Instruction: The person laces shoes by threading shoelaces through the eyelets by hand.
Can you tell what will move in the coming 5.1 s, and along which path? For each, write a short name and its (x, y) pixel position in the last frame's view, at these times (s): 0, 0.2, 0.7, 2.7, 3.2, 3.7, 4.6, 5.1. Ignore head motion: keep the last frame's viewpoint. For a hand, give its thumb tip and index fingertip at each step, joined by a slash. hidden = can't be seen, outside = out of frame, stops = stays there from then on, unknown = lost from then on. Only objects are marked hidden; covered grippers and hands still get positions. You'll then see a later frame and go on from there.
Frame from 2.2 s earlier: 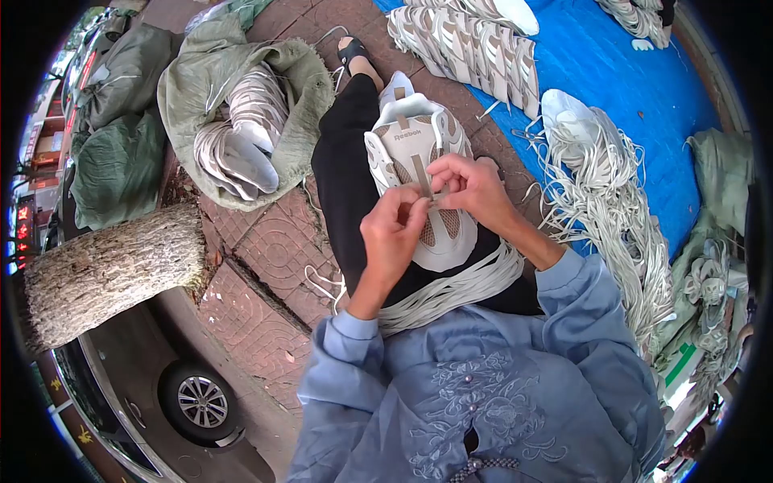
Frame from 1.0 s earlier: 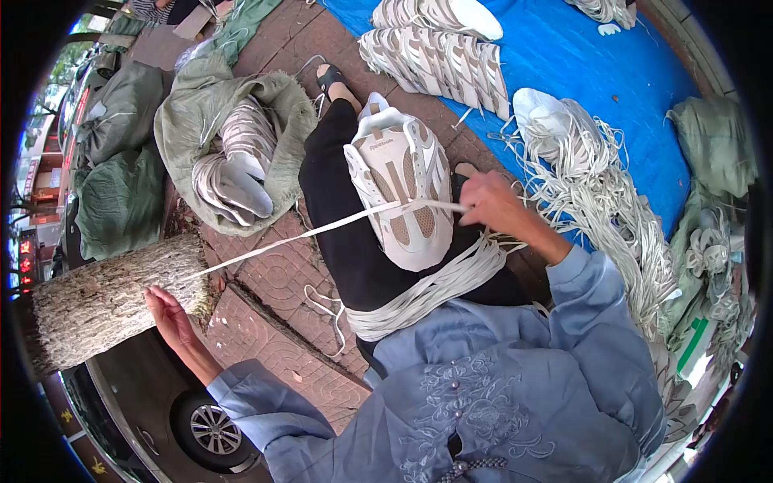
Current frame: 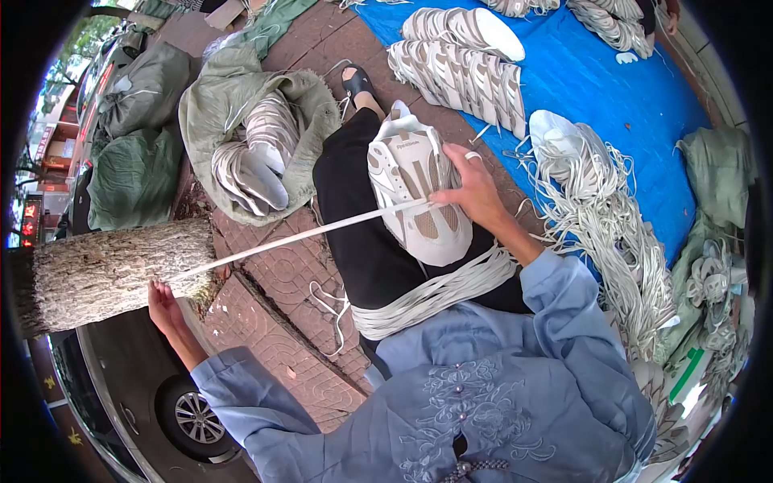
white and beige shoe upper: (419, 191) (415, 193) (416, 196) (313, 298) (414, 193) stops
white flat shoelace: (417, 203) (413, 208) (411, 209) (315, 304) (406, 210) stops
left hand: (149, 283)/(152, 278) (158, 282)/(162, 279) (140, 287)/(143, 285) (41, 286)/(44, 276) (390, 206)/(391, 203) (396, 216)/(394, 214) (399, 211)/(399, 193) (401, 220)/(390, 213)
right hand: (435, 196)/(448, 147) (429, 203)/(444, 152) (464, 177)/(468, 146) unknown

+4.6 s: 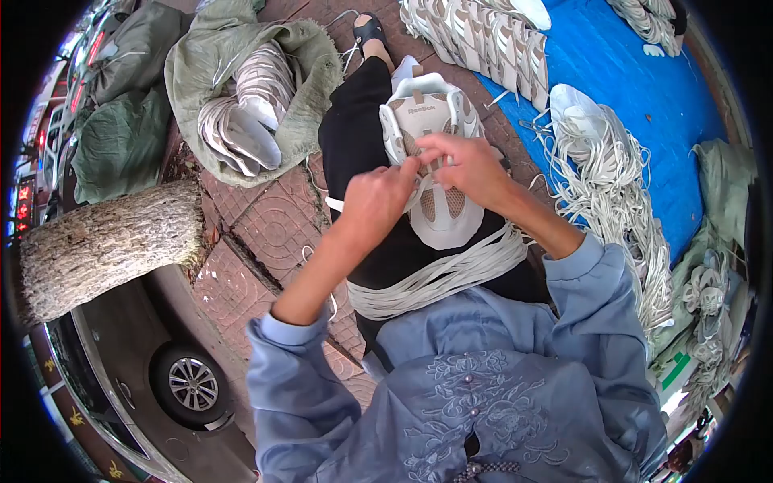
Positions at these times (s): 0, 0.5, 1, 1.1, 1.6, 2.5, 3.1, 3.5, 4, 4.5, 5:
white and beige shoe upper: (435, 161) (431, 165) (429, 161) (429, 160) (433, 156) (436, 159) (441, 164) (439, 167) (452, 158) (449, 163) (449, 163)
white flat shoelace: (425, 179) (423, 182) (426, 180) (428, 179) (429, 179) (436, 180) (461, 180) (452, 188) (472, 173) (465, 187) (467, 180)
left hand: (410, 182)/(412, 161) (411, 192)/(399, 184) (413, 181)/(401, 177) (415, 174)/(405, 174) (431, 177)/(439, 175) (432, 179)/(436, 179) (449, 167)/(446, 164) (458, 175)/(448, 178) (472, 155)/(462, 158) (470, 161)/(472, 155) (464, 167)/(475, 157)
right hand: (440, 174)/(421, 143) (419, 161)/(417, 157) (417, 166)/(410, 161) (420, 165)/(410, 159) (432, 191)/(402, 123) (432, 189)/(423, 142) (483, 189)/(482, 183) (464, 195)/(465, 188) (488, 181)/(489, 176) (475, 198)/(477, 194) (480, 186)/(479, 180)

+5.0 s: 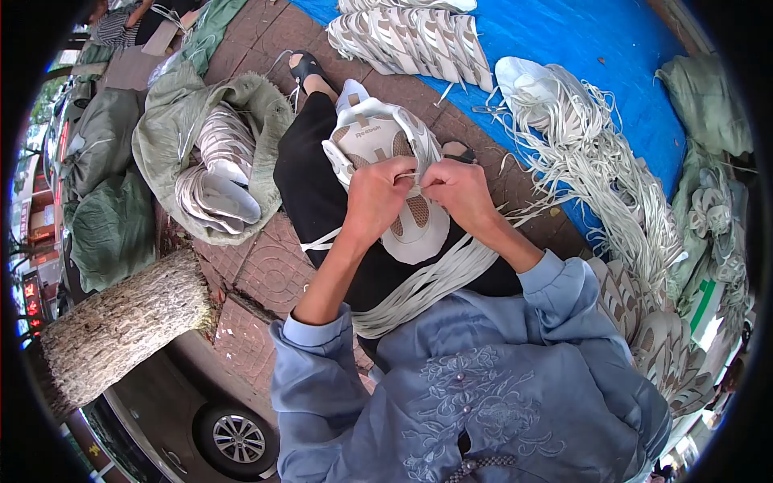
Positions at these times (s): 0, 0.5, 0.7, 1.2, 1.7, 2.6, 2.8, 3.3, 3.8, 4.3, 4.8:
white and beige shoe upper: (393, 180) (390, 178) (391, 182) (390, 182) (389, 182) (393, 175) (391, 176) (391, 177) (382, 177) (381, 177) (373, 178)
white flat shoelace: (414, 190) (411, 189) (413, 188) (408, 190) (406, 192) (410, 186) (405, 187) (410, 187) (380, 202) (379, 200) (392, 185)
left hand: (407, 179)/(415, 166) (407, 175)/(417, 163) (404, 178)/(414, 168) (395, 181)/(399, 154) (393, 184)/(399, 157) (398, 177)/(402, 172) (396, 177)/(399, 171) (397, 188)/(398, 179) (371, 179)/(372, 169) (359, 180)/(363, 168) (370, 159)/(393, 164)
right hand: (429, 192)/(427, 186) (421, 181)/(420, 174) (426, 191)/(423, 178) (427, 189)/(425, 176) (422, 185)/(427, 180) (427, 173)/(430, 172) (422, 173)/(427, 173) (412, 179)/(415, 175) (393, 180)/(395, 177) (384, 173)/(380, 167) (377, 161)/(373, 160)

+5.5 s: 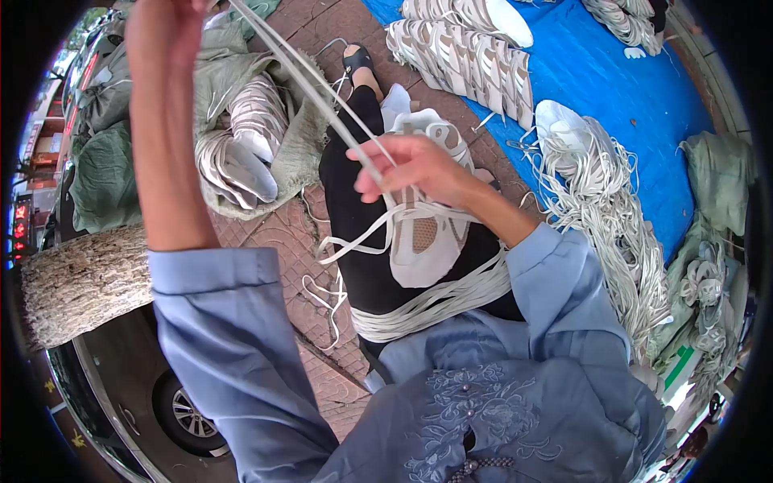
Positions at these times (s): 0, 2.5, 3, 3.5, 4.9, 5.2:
white and beige shoe upper: (429, 199) hidden hidden (412, 189) (427, 192) (424, 193)
white flat shoelace: (405, 210) hidden hidden (414, 198) (414, 205) (407, 195)

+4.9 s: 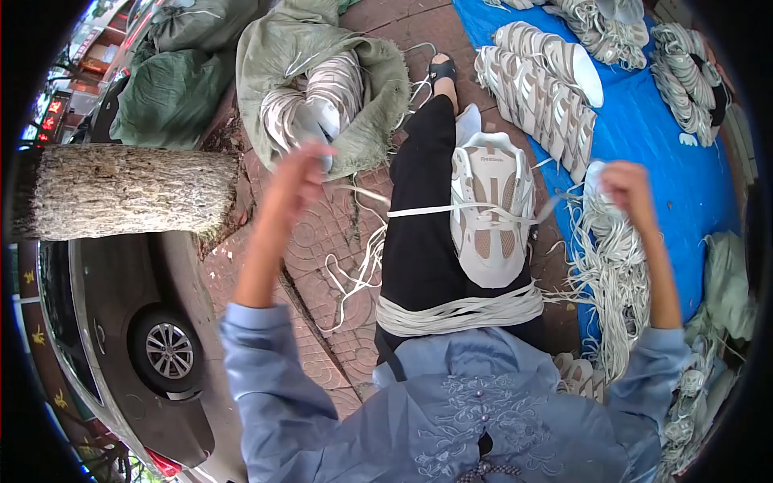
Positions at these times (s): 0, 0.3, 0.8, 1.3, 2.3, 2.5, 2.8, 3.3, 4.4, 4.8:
white flat shoelace: (489, 217) (481, 207) (475, 218) (477, 221) (481, 224) (473, 224) (472, 225) (474, 223) (484, 221) (489, 221)
left hand: (305, 144)/(323, 150) (428, 176)/(443, 187) (451, 206)/(452, 202) (456, 219)/(455, 216) (459, 219)/(461, 213) (448, 220)/(454, 208) (453, 221)/(448, 213) (455, 220)/(449, 215) (483, 205)/(490, 207) (485, 198)/(489, 194)
right hand: (615, 174)/(607, 180) (494, 194)/(494, 198) (478, 211)/(486, 218) (477, 213)/(480, 218) (482, 220)/(489, 226) (475, 210)/(483, 216) (471, 215)/(476, 207) (471, 211)/(472, 206) (493, 217)/(494, 215) (488, 214)/(480, 208)

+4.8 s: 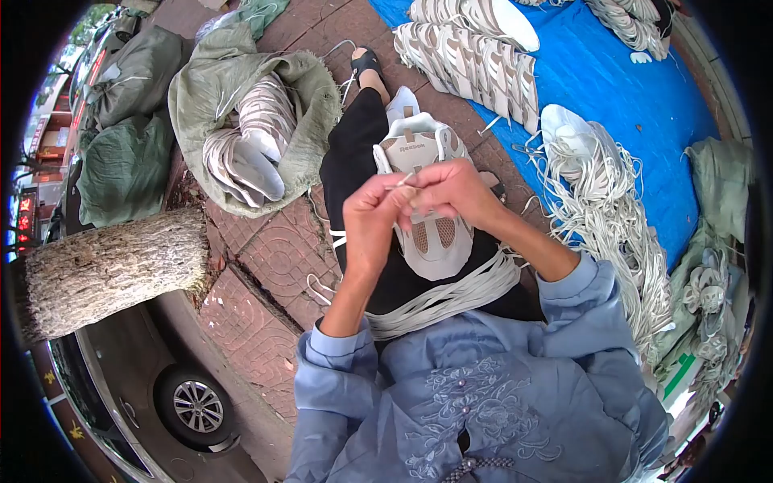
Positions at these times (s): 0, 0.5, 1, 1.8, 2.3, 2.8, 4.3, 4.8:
white and beige shoe upper: (426, 196) (429, 196) (433, 198) (438, 195) (438, 197) (408, 173) (423, 188) (431, 182)
white flat shoelace: (420, 210) (443, 207) (448, 208) (453, 207) (420, 195) (395, 179) (427, 186) (431, 178)
left hand: (408, 188)/(412, 182) (438, 171)/(434, 174) (456, 186)/(450, 195) (442, 192)/(439, 188) (403, 151)/(412, 132) outside (401, 205)/(408, 195) (395, 207)/(398, 196)
right hand: (415, 203)/(409, 199) (459, 201)/(461, 199) (458, 206)/(465, 205) (463, 197)/(463, 172) (402, 207)/(389, 177) (407, 159)/(391, 132) (448, 175)/(433, 162) (457, 146)/(452, 144)

